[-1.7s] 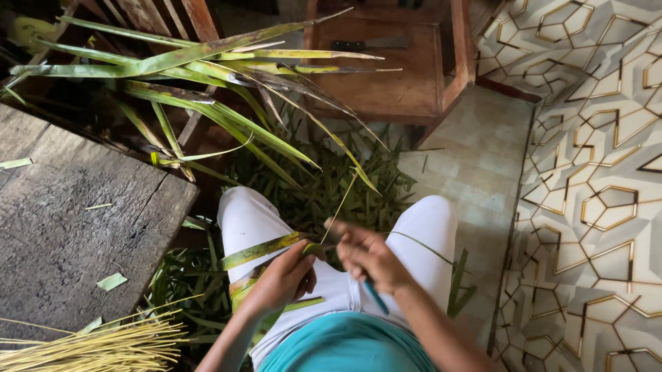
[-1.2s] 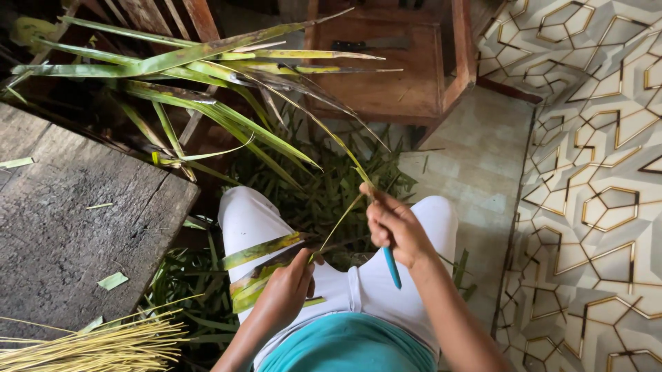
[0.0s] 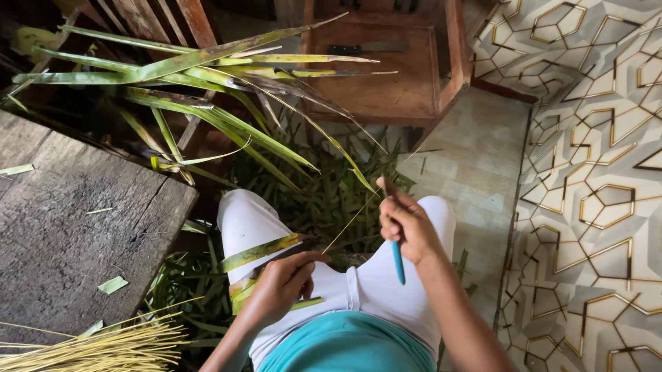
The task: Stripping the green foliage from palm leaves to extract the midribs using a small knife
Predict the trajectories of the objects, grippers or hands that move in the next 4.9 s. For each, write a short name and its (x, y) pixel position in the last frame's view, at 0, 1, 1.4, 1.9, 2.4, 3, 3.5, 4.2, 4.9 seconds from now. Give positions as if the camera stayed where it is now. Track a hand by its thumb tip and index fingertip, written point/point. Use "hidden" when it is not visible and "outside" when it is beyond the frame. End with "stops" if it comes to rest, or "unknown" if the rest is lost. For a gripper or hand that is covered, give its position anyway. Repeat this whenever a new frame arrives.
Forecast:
small blue-handled knife: (394, 236) (403, 234) (366, 266) (367, 256) (365, 237) (369, 270) (397, 231) (347, 277) (348, 275)
green palm leaf with thin midrib: (316, 258) (297, 263) (307, 260) (309, 258) (311, 247) (311, 246) (298, 270) (309, 247) (324, 242)
left hand: (310, 265)/(328, 263) (293, 260)/(314, 265) (304, 260)/(324, 262) (308, 258)/(326, 261) (314, 250)/(328, 246) (315, 248)/(329, 244) (296, 287)/(305, 289) (327, 259)/(310, 219) (322, 242)/(325, 250)
right hand: (386, 208)/(379, 184) (400, 208)/(391, 183) (354, 240)/(342, 218) (351, 233)/(342, 214) (354, 206)/(350, 188) (352, 233)/(342, 210) (395, 202)/(387, 178) (337, 249)/(332, 239) (332, 255)/(332, 254)

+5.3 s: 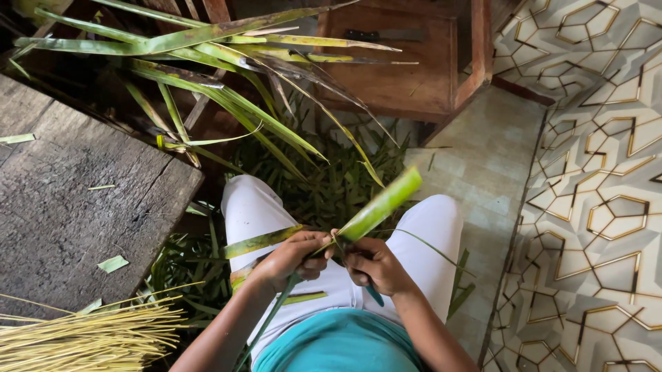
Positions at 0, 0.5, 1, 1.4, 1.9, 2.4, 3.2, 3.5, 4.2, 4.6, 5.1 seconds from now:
small blue-handled knife: (358, 271) (360, 268) (378, 246) (360, 261) (380, 225) (374, 241) (399, 224) (353, 272) (374, 251) (372, 266) (380, 259)
green palm leaf with thin midrib: (333, 242) (338, 240) (323, 243) (330, 230) (315, 246) (315, 221) (312, 243) (325, 229) (320, 238) (328, 247) (322, 247)
left hand: (328, 238)/(327, 253) (335, 249)/(333, 237) (320, 256)/(317, 246) (323, 243)/(321, 234) (307, 261)/(311, 250) (314, 233)/(321, 233) (306, 252)/(313, 256) (316, 244)/(313, 236) (316, 249)/(318, 251) (321, 250)/(325, 262) (317, 257)/(321, 261)
right hand: (344, 252)/(339, 246) (347, 242)/(343, 235) (366, 220)/(359, 218) (346, 237)/(337, 210) (375, 192)/(368, 171) (367, 212)/(370, 190) (392, 191)/(384, 170) (339, 247)/(327, 221) (364, 228)/(355, 203) (359, 236)/(347, 217) (366, 227)/(355, 208)

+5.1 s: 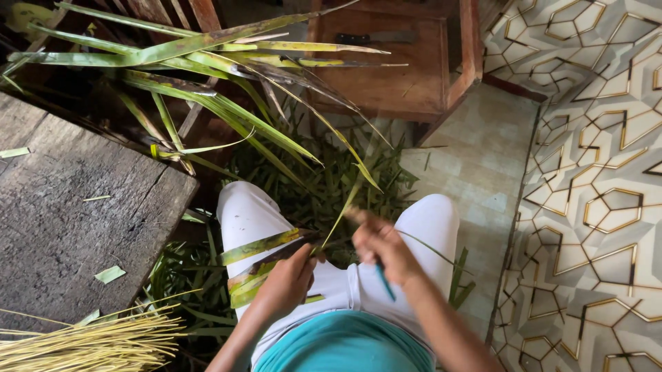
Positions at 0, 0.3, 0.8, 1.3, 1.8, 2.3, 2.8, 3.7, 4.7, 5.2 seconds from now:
small blue-handled knife: (375, 260) (358, 274) (391, 232) (364, 271) (357, 274) (374, 268) (350, 272) (376, 236) (373, 246) (349, 279)
green palm leaf with thin midrib: (318, 251) (329, 242) (313, 257) (316, 256) (329, 241) (316, 240) (333, 237) (316, 252) (318, 248) (326, 239)
left hand: (313, 261)/(317, 265) (316, 268)/(319, 249) (300, 280)/(300, 268) (311, 269)/(314, 262) (323, 262)/(320, 245) (313, 252)/(317, 257) (325, 243)/(328, 258) (320, 259)/(317, 259) (311, 266)/(308, 255) (319, 250)/(319, 263)
right hand: (361, 229)/(349, 211) (345, 251)/(333, 232) (384, 204)/(375, 186) (351, 245)/(337, 224) (346, 247)/(334, 225) (365, 245)/(349, 219) (336, 256)/(339, 258) (371, 205)/(364, 189) (363, 219)/(352, 203) (336, 257)/(325, 238)

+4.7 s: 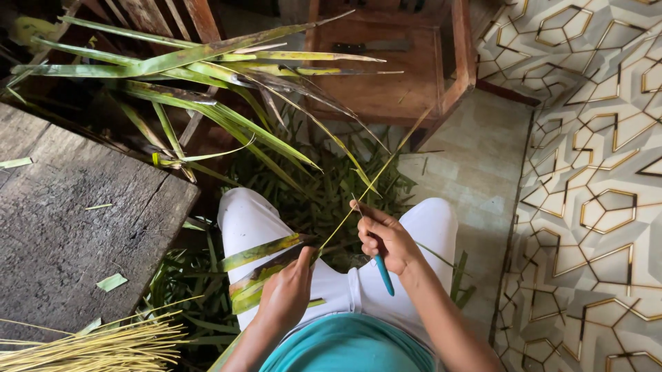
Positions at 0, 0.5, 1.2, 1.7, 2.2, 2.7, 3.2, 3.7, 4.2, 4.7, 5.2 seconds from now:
small blue-handled knife: (374, 248) (350, 281) (372, 264) (384, 244) (372, 262) (358, 270) (373, 260) (376, 260) (345, 275) (354, 270) (360, 255)
green palm leaf with thin midrib: (320, 250) (327, 241) (323, 253) (322, 262) (324, 253) (325, 248) (318, 247) (323, 245) (334, 240) (334, 236) (317, 246)
left hand: (312, 268)/(309, 258) (321, 252)/(320, 265) (316, 265)/(323, 273) (311, 276)/(319, 288) (315, 270)/(319, 255) (317, 264)/(321, 248) (312, 264)/(316, 245) (311, 261)/(312, 266) (322, 249)/(325, 260) (331, 254)/(325, 247) (313, 263)/(308, 261)
right hand: (364, 222)/(353, 205) (337, 259)/(326, 241) (359, 238)/(346, 216) (377, 214)/(365, 200) (361, 232)/(349, 215) (348, 243)/(335, 226) (364, 228)/(353, 207) (367, 233)/(353, 208) (332, 259)/(336, 263) (339, 249)/(332, 240) (348, 227)/(342, 210)

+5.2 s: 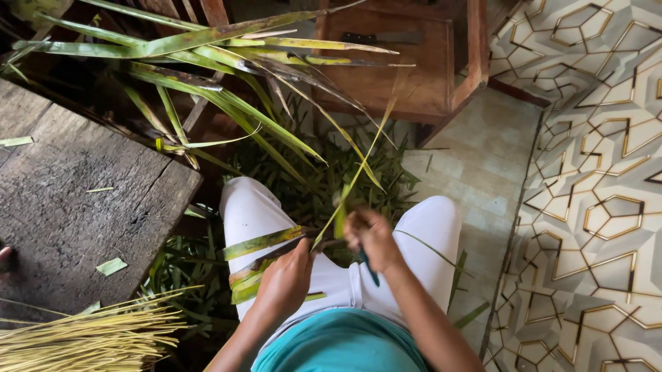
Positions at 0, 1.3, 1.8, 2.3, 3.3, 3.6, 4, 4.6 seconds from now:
small blue-handled knife: (361, 250) (361, 258) (368, 246) (382, 241) (366, 266) (382, 249) (364, 263) (389, 243)
green palm leaf with thin midrib: (319, 240) (326, 231) (329, 236) (326, 239) (332, 239) (329, 242) (327, 239) (313, 235)
left hand: (314, 257)/(308, 255) (316, 249)/(324, 242) (315, 253)/(325, 260) (311, 263)/(313, 259) (318, 262)/(329, 248) (311, 269)/(319, 245) (313, 262)/(319, 241) (295, 268)/(298, 246)
right hand: (349, 222)/(344, 205) (347, 232)/(342, 208) (358, 219)/(348, 203) (372, 210)/(361, 192) (354, 238)/(341, 217) (369, 220)/(358, 204) (352, 237)/(339, 216) (383, 210)/(376, 188)

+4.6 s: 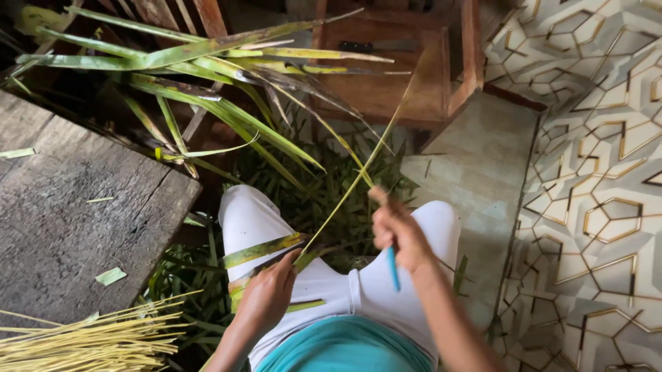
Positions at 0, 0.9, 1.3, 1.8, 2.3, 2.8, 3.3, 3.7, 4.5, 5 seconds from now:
small blue-handled knife: (389, 246) (370, 255) (354, 271) (354, 268) (359, 266) (384, 224) (354, 264) (373, 251) (374, 248) (365, 272)
green palm leaf with thin midrib: (313, 239) (336, 236) (337, 227) (352, 228) (346, 226) (336, 226) (338, 219) (334, 226) (340, 229) (340, 227)
left hand: (296, 271)/(299, 249) (320, 259)/(314, 243) (322, 250)/(320, 250) (327, 245)/(327, 261) (343, 258)/(342, 244) (321, 256)/(320, 256) (326, 245)/(323, 240) (316, 256)/(314, 255) (320, 256)/(330, 266) (320, 260)/(328, 267)
right hand: (382, 213)/(375, 192) (364, 224)/(357, 207) (343, 253)/(330, 224) (335, 253)/(340, 260) (345, 249)/(335, 237) (383, 194)/(377, 179) (341, 238)/(333, 220) (358, 226)/(345, 209) (364, 220)/(353, 202) (351, 249)/(335, 228)

